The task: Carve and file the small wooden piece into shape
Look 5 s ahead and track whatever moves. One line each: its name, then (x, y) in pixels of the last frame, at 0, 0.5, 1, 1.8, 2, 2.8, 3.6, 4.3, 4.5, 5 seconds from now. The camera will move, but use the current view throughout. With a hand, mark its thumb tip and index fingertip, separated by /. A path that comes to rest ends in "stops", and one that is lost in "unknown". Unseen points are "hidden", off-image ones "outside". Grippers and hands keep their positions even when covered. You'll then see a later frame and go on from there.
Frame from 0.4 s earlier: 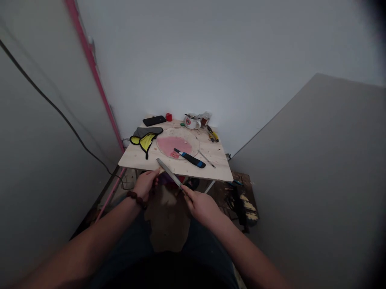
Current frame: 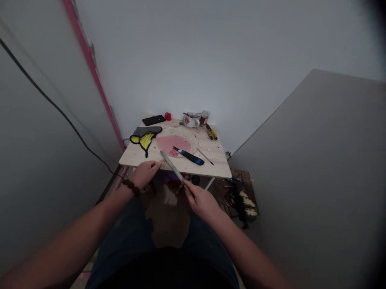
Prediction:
flat metal file with wooden handle: (175, 170) (178, 171) (180, 177) (181, 183) (180, 182) (181, 180) (171, 169) (179, 178) (171, 169) (168, 167)
left hand: (163, 164)/(156, 172) (165, 161)/(164, 159) (164, 163)/(163, 160) (164, 165)/(162, 157) (165, 166)/(162, 157) (166, 166)/(163, 157) (166, 165)/(163, 156) (166, 166)/(164, 157) (166, 166)/(163, 157) (164, 168)/(159, 159)
right hand: (187, 192)/(183, 181) (187, 190)/(184, 180) (193, 197)/(187, 186) (194, 207)/(188, 194) (193, 208)/(187, 193) (191, 203)/(186, 189) (183, 192)/(179, 179) (188, 198)/(183, 186) (181, 188)/(178, 177) (177, 185)/(174, 175)

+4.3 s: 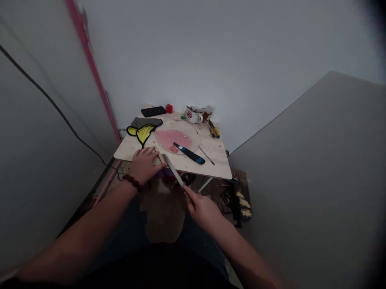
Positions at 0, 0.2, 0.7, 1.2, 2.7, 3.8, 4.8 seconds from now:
flat metal file with wooden handle: (177, 177) (170, 166) (167, 164) (166, 165) (170, 173) stops
right hand: (186, 197)/(181, 184) (179, 187)/(176, 175) (175, 183)/(172, 173) (176, 186)/(173, 175) (180, 194)/(176, 180) stops

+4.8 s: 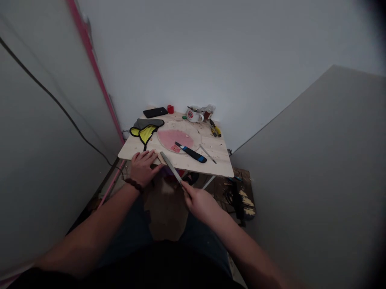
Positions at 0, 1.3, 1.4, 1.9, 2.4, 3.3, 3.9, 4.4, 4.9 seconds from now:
flat metal file with wooden handle: (175, 173) (164, 160) (163, 156) (193, 175) (214, 143) (254, 114) (248, 116) (183, 176) (182, 173)
small light wooden piece: (160, 158) (159, 158) (159, 158) (164, 163) (189, 176) (205, 182) (203, 175) (163, 161) (166, 162)
left hand: (162, 164)/(159, 155) (162, 163)/(159, 154) (162, 163)/(159, 155) (163, 167)/(167, 161) (188, 180)/(192, 176) (211, 180)/(207, 191) (199, 186)/(192, 201) (166, 166)/(168, 171) (176, 166)/(176, 173)
right hand: (183, 193)/(179, 180) (176, 181)/(173, 170) (174, 174)/(171, 164) (199, 201)/(198, 188) (193, 172)/(196, 188) (211, 174)/(209, 175) (211, 164)/(208, 164) (198, 201)/(192, 186) (195, 195)/(190, 183)

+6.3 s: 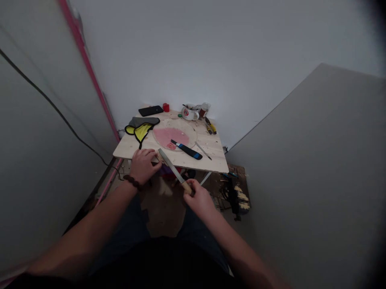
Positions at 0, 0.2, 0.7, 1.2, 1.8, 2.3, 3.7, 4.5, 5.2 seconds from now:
flat metal file with wooden handle: (174, 170) (174, 170) (174, 171) (176, 171) (175, 170) (178, 172) (172, 166) (171, 166) (167, 161)
right hand: (188, 194)/(185, 184) (186, 192)/(182, 181) (188, 196)/(183, 183) (191, 192)/(186, 181) (188, 193)/(183, 181) (191, 195)/(186, 183) (185, 187)/(181, 176) (181, 185)/(179, 174) (180, 182)/(177, 171)

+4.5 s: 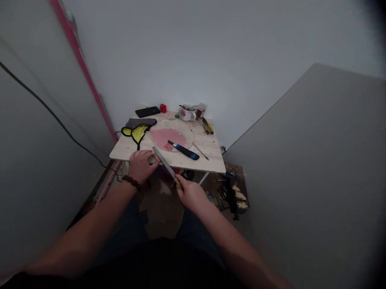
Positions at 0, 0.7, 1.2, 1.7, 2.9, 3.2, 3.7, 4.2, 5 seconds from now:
flat metal file with wooden handle: (168, 166) (164, 161) (162, 154) (177, 178) (185, 181) (189, 179) (178, 177) (169, 176) (165, 170)
right hand: (179, 185)/(176, 175) (177, 182)/(174, 172) (173, 173)/(171, 162) (192, 200)/(187, 188) (199, 205)/(195, 194) (203, 209)/(199, 197) (190, 201)/(188, 189) (177, 194)/(176, 185) (168, 186)/(169, 179)

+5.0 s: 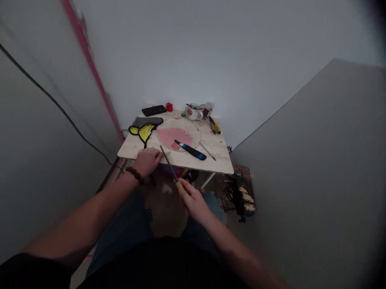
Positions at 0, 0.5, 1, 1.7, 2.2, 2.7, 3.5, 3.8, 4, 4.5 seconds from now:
flat metal file with wooden handle: (172, 169) (170, 160) (167, 155) (176, 160) (202, 184) (185, 174) (180, 173) (169, 158) (172, 162) (171, 155)
small light wooden piece: (165, 154) (168, 156) (167, 155) (173, 159) (175, 152) (164, 155) stops
left hand: (162, 154)/(158, 160) (165, 156)/(161, 161) (164, 155)/(161, 160) (171, 160)/(167, 163) (173, 153)/(171, 158) (160, 157)/(156, 161) stops
right hand: (175, 186)/(176, 179) (174, 172)/(173, 170) (172, 170)/(171, 167) (178, 172)/(177, 169) (207, 215)/(204, 202) (199, 202)/(195, 187) (194, 198)/(190, 184) (180, 176)/(178, 165) (183, 182)/(181, 171) (181, 174)/(180, 164)

